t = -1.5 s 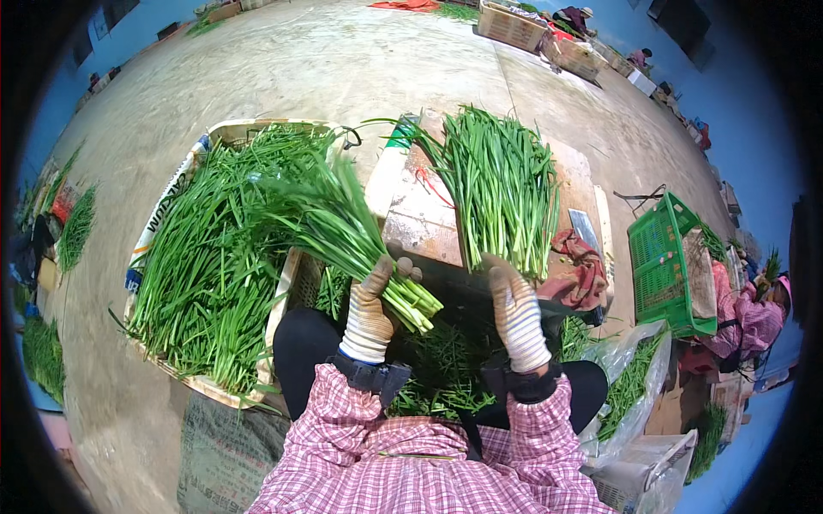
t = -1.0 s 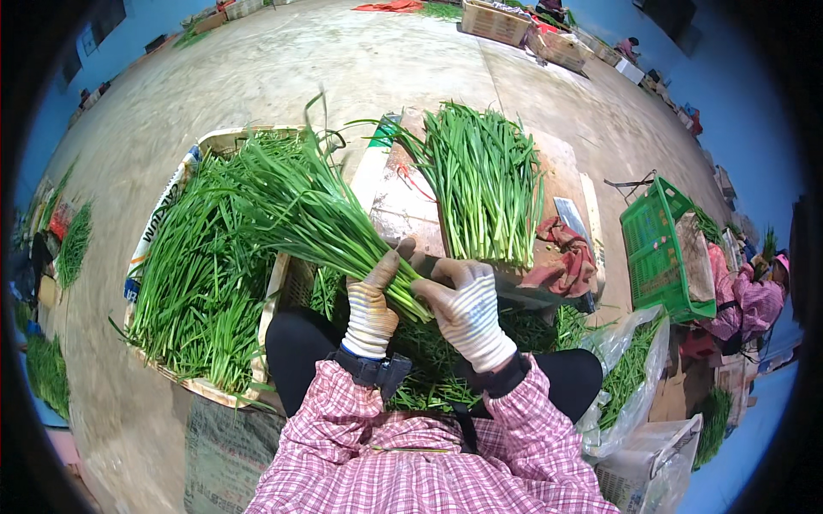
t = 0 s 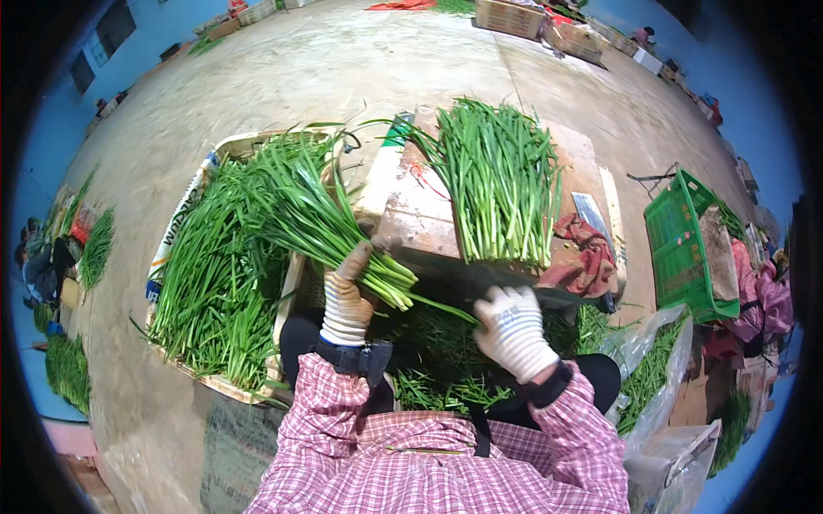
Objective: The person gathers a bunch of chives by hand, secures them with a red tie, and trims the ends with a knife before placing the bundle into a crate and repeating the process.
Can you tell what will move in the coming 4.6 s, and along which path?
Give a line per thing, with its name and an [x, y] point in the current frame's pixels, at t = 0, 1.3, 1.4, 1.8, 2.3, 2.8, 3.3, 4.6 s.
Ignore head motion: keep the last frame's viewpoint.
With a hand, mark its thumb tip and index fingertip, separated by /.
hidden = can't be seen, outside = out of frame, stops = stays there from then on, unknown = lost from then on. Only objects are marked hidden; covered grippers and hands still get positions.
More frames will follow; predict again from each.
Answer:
small handful of chives: [321, 225] [506, 177] [516, 174] hidden hidden hidden hidden hidden
large bunch of chives: [499, 184] [499, 184] [499, 184] [507, 172] [485, 168] [476, 167] [500, 176] [504, 177]
reddish cloth rag: [581, 260] [581, 260] [581, 260] [581, 260] [581, 260] [581, 260] [581, 260] [560, 275]
left hand: [365, 244]/[366, 230] [453, 144]/[449, 123] [501, 202]/[508, 175] [524, 218]/[527, 207] [522, 229]/[526, 217] [518, 232]/[527, 220] [520, 221]/[519, 211] [524, 219]/[524, 209]
right hand: [483, 326]/[483, 314] [493, 229]/[495, 242] [493, 229]/[494, 242] [516, 241]/[500, 260] [493, 116]/[500, 128] [481, 134]/[490, 136] [633, 113]/[620, 115] [547, 223]/[552, 221]

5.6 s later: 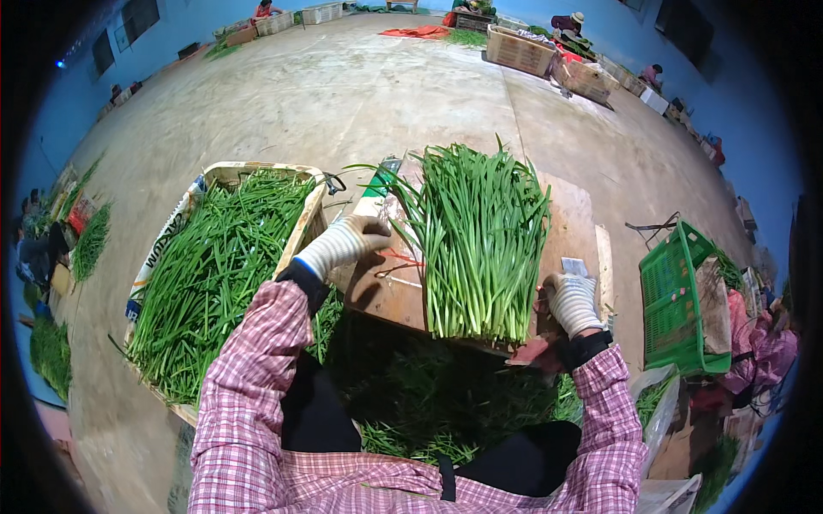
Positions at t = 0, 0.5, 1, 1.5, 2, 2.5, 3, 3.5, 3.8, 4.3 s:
large bunch of chives: [482, 244] [482, 244] [481, 234] [471, 231] stops
red tie string: [401, 258] [418, 257] [486, 251] [465, 258] [478, 250] [460, 249] [458, 251] [455, 249] [458, 249] hidden
left hand: [383, 243]/[385, 232] [425, 246]/[423, 247] [483, 251]/[475, 244] [464, 240]/[461, 241] [476, 248]/[472, 245] [457, 251]/[455, 241] [454, 253]/[450, 246] [455, 252]/[447, 235] [455, 248]/[452, 245] [470, 253]/[457, 238]
right hand: [547, 287]/[548, 284] [565, 274]/[567, 277] [492, 247]/[496, 242] [473, 260]/[476, 252] [482, 245]/[484, 242] [470, 246]/[475, 245] [466, 248]/[472, 245] [467, 247]/[473, 245] [464, 248]/[470, 245] [464, 246]/[466, 243]

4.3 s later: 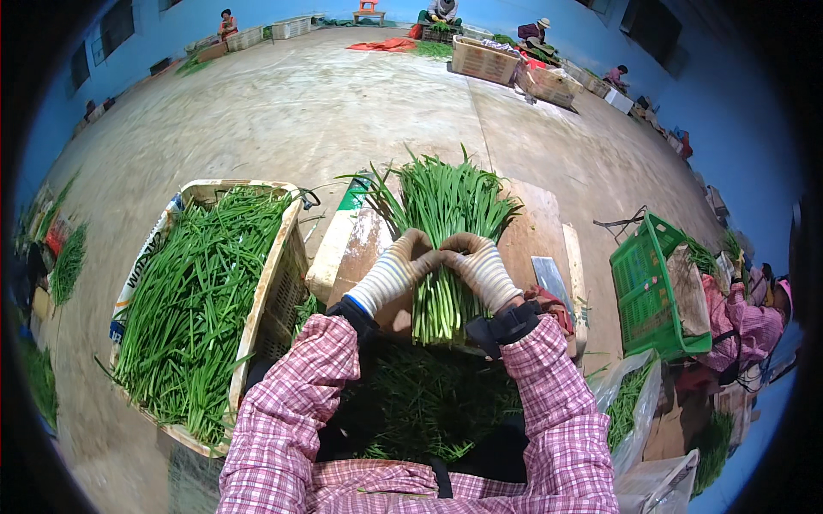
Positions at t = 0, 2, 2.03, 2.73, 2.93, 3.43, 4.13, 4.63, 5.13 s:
large bunch of chives: [446, 238] [491, 184] [494, 170] [477, 168] [480, 184] [462, 245] [481, 238] [464, 241] [470, 244]
red tie string: hidden [489, 251] [489, 244] [467, 261] [461, 266] [433, 258] [418, 240] [425, 282] [428, 283]
left hand: [445, 258]/[432, 245] [473, 249]/[446, 176] [485, 246]/[459, 163] [447, 260]/[453, 210] [455, 252]/[456, 216] [422, 235]/[394, 210] [402, 285]/[398, 234] [405, 252]/[395, 237] [406, 249]/[395, 233]
right hand: [439, 252]/[441, 249] [475, 260]/[506, 215] [484, 254]/[514, 202] [453, 264]/[461, 244] [456, 271]/[463, 244] [463, 278]/[455, 281] [417, 229]/[416, 223] [437, 272]/[427, 270] [431, 261]/[423, 256]

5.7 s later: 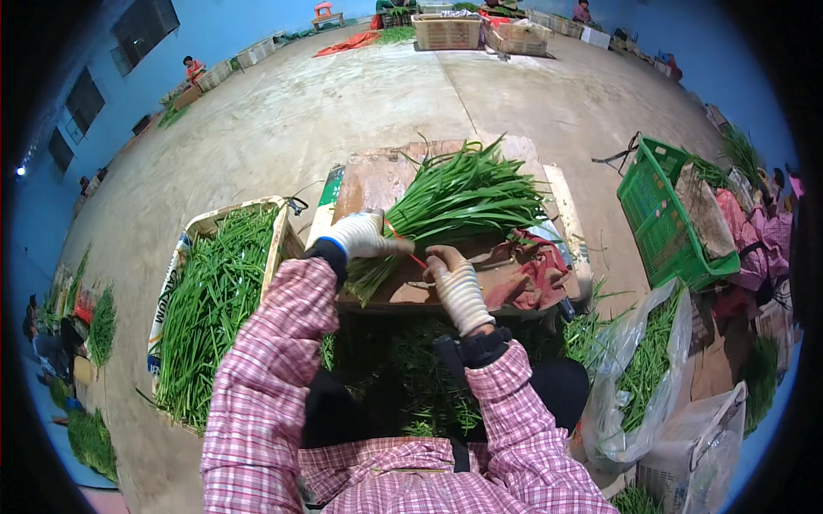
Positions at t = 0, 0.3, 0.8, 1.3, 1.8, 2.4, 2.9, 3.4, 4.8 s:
large bunch of chives: [444, 209] [442, 206] [451, 202] [405, 193] [370, 223] [369, 213] [349, 224] [349, 234] [347, 249]
red tie string: [411, 252] [399, 233] [405, 246] [388, 219] [436, 191] [440, 184] [416, 182] [412, 178] [398, 204]
steel cleaver: [547, 235] [547, 235] [547, 235] [547, 235] [547, 235] [538, 227] [553, 241] [499, 213] [458, 241]
reddish cloth rag: [535, 270] [535, 270] [535, 270] [535, 270] [526, 271] [479, 206] stops
left hand: [410, 246]/[379, 215] [404, 254]/[377, 212] [406, 258]/[383, 204] [387, 231]/[382, 221] [406, 266]/[421, 199] [420, 262]/[454, 203] [402, 259]/[421, 206] [408, 252]/[428, 203] [433, 259]/[429, 234]
right hand: [429, 255]/[426, 249] [410, 256]/[405, 261] [435, 238]/[430, 252] [394, 228]/[412, 212] [541, 256]/[554, 247] [543, 250]/[554, 245] [559, 284]/[570, 248] [507, 264]/[515, 240] [467, 290]/[476, 289]

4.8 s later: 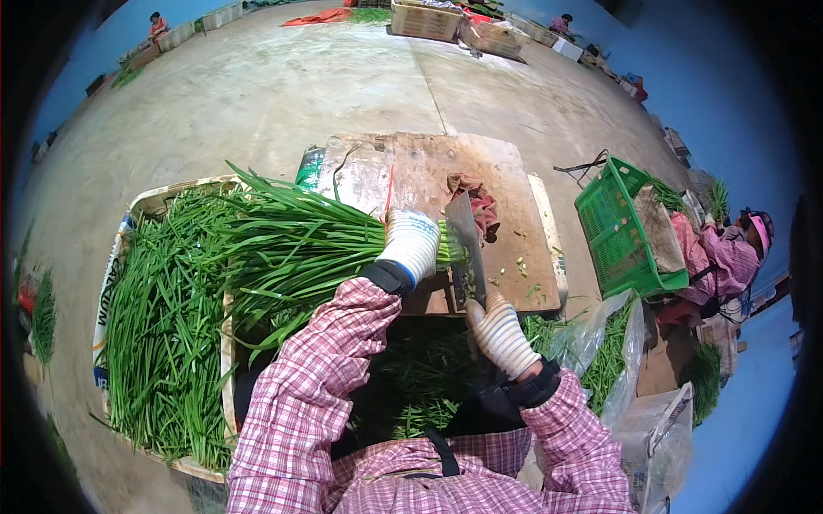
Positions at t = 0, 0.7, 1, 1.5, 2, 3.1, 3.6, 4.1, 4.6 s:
large bunch of chives: [328, 244] [334, 251] [331, 246] [329, 236] [329, 232] [324, 236] [328, 240] [327, 239] [323, 217]
red tie string: [390, 199] [391, 207] [389, 200] [400, 186] [412, 193] [398, 188] [405, 184] [397, 194] [409, 184]
steel cleaver: [465, 251] [455, 239] [454, 237] [463, 234] [483, 241] [515, 237] [526, 235] [526, 235] [518, 236]
reddish cloth rag: [477, 208] [477, 208] [477, 208] [477, 208] [477, 208] [477, 208] [468, 195] [466, 195] [474, 207]
left hand: [424, 263]/[419, 235] [426, 256]/[424, 234] [426, 260]/[423, 231] [424, 268]/[420, 225] [414, 270]/[423, 221] [401, 280]/[418, 210] [385, 294]/[394, 217] [403, 274]/[417, 218] [401, 256]/[411, 215]
right hand: [469, 300]/[474, 298] [462, 288]/[466, 289] [450, 283]/[449, 281] [435, 273]/[443, 273] [465, 277]/[466, 288] [515, 276]/[520, 263] [476, 208]/[486, 201] [468, 211]/[467, 203] [522, 267]/[521, 251]

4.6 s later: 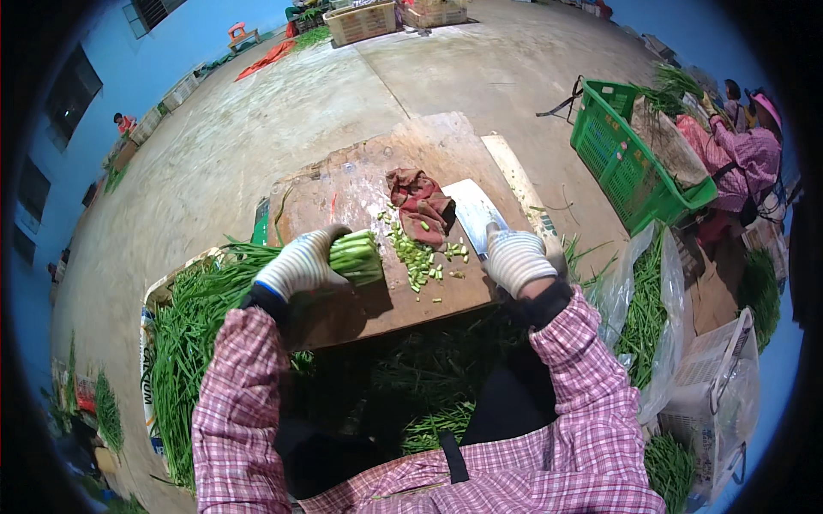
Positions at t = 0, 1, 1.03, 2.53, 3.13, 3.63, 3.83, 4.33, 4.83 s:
large bunch of chives: [264, 272] [264, 261] [264, 262] [266, 285] stops
red tie string: [333, 209] [336, 199] [335, 199] [313, 257] [314, 257] [311, 258] [313, 258] [317, 257] [313, 229]
steel cleaver: [476, 215] [383, 228] [382, 227] [456, 223] stops
left hand: [347, 282]/[350, 237] [348, 263]/[350, 224] [348, 263]/[349, 224] [308, 313]/[285, 256] [304, 294]/[290, 255] [293, 295]/[284, 273] [284, 287]/[279, 277] [297, 287]/[293, 276] [327, 280]/[315, 253]
right hand: [492, 247]/[490, 228] [399, 263]/[407, 256] [399, 265]/[407, 258] [380, 246]/[379, 238] [472, 292]/[469, 279] [397, 255]/[395, 243] [393, 252]/[390, 241] [389, 249]/[384, 244] [473, 228]/[469, 223]

